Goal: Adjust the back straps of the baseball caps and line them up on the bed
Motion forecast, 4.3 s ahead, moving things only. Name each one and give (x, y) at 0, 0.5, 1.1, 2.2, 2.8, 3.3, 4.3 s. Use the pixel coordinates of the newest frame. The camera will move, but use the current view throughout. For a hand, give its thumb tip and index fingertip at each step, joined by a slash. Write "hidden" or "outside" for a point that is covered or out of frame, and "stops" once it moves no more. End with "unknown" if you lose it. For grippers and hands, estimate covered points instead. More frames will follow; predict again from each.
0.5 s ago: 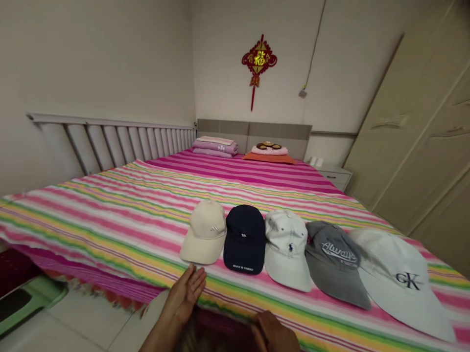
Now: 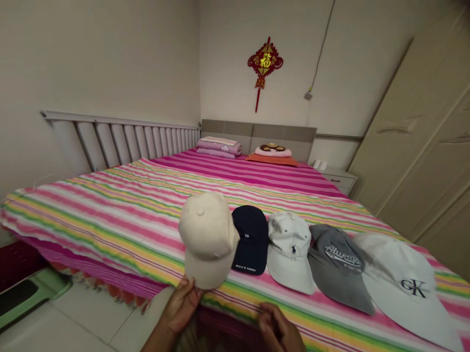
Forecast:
beige baseball cap: (209, 238) (259, 318) outside outside (253, 336) (198, 223) (187, 236)
navy baseball cap: (251, 239) (251, 239) (251, 239) (251, 239) (251, 239) (251, 239) (239, 251)
left hand: (198, 277)/(195, 263) (207, 294)/(210, 299) (255, 311)/(261, 308) (260, 296)/(248, 299) (222, 304)/(223, 308) (178, 215)/(180, 211) (210, 241)/(221, 248)
right hand: (265, 314)/(260, 299) (302, 292)/(291, 271) (314, 314)/(301, 314) (304, 284)/(308, 306) (276, 285)/(275, 285) (267, 275)/(266, 280) (259, 290)/(260, 284)

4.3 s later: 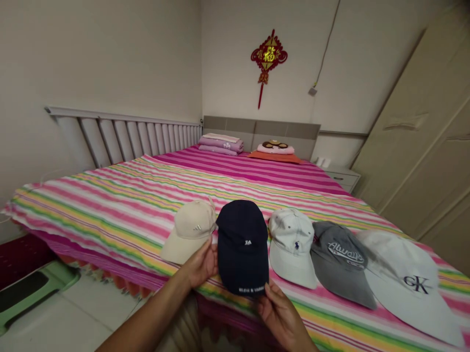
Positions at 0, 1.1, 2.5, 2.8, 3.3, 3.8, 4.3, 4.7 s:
navy baseball cap: (243, 246) outside (251, 327) (211, 208) (190, 227) (201, 229) stops
white cap with polo logo: (292, 246) (292, 246) (292, 246) (292, 246) (292, 246) (290, 242) (285, 287) hidden
left hand: (214, 236)/(225, 244) (248, 294)/(260, 286) (218, 292)/(227, 285) (193, 193)/(195, 194) (181, 203)/(184, 207) (207, 225)/(207, 222) (244, 236)/(252, 236) (275, 286)/(278, 283)
right hand: (263, 284)/(263, 278) (284, 293)/(284, 306) (294, 264)/(289, 261) (291, 272)/(287, 266) (302, 286)/(302, 289) (295, 275)/(299, 272) (295, 344)/(287, 326) (307, 289)/(303, 306)

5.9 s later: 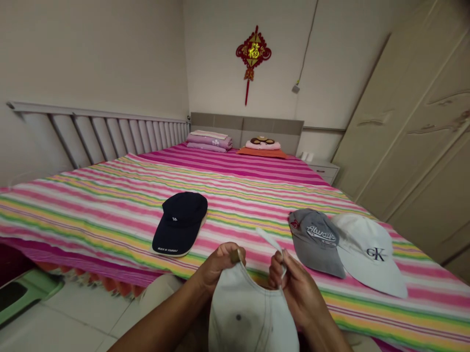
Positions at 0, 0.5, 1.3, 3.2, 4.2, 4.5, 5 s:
white cap with polo logo: (252, 311) (256, 302) (188, 199) (179, 217) stops
gray cap with Always lettering: (316, 240) (316, 240) (316, 240) (256, 280) (253, 322) (250, 323) (245, 325)
right hand: (283, 250)/(280, 261) (274, 268)/(278, 260) (283, 264)/(285, 260) (284, 315)/(291, 327) (263, 283)/(260, 278) (262, 286)/(254, 273) (257, 282)/(250, 284)

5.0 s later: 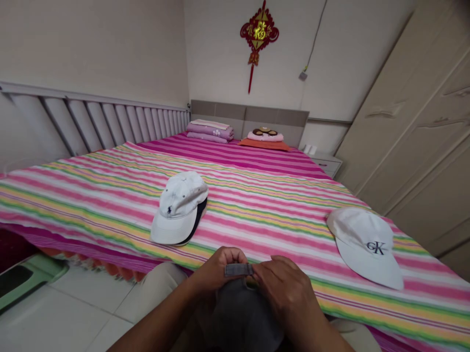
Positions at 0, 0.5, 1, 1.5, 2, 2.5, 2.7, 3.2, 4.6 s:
gray cap with Always lettering: (245, 313) (245, 312) (245, 313) (242, 314) (246, 316) (253, 308) (250, 303) (250, 297) (189, 206)
left hand: (251, 272)/(244, 271) (251, 268)/(246, 270) (249, 271)/(245, 273) (253, 276)/(247, 276) (250, 274)/(247, 274) (240, 253)/(237, 253) (231, 244)/(229, 245) (232, 279)/(239, 278) (190, 217)/(188, 200)
right hand: (259, 273)/(252, 275) (263, 266)/(258, 271) (259, 263)/(254, 263) (261, 272)/(256, 276) (268, 258)/(260, 262) (279, 250)/(282, 267) (290, 245)/(291, 268) (268, 264)/(260, 255) unknown

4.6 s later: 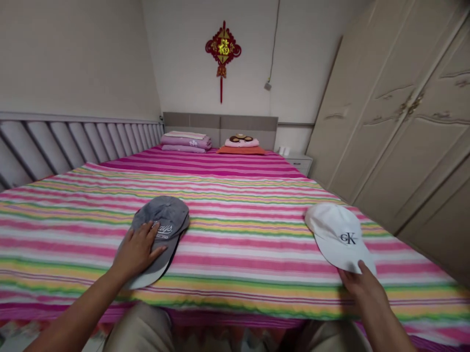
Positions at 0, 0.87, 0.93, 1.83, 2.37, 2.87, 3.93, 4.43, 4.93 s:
gray cap with Always lettering: (159, 232) (182, 231) stops
white CK cap: hidden (246, 306) (244, 321) (242, 346) (236, 332) (251, 310) (145, 233) stops
left hand: (163, 244)/(159, 224) (219, 263)/(226, 249) (225, 270)/(233, 262) (220, 283)/(221, 284) (202, 274)/(206, 276) (203, 305)/(208, 303) (129, 216)/(130, 218) (113, 265)/(116, 265) (127, 269)/(121, 256)

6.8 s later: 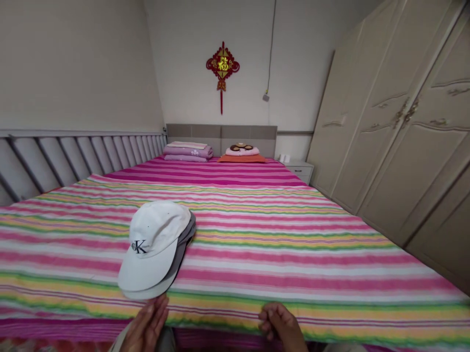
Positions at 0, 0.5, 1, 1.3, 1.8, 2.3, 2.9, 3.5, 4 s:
white CK cap: (154, 242) (154, 242) (154, 242) (154, 242) (154, 242) (154, 242) (154, 244) (153, 243) (162, 224)

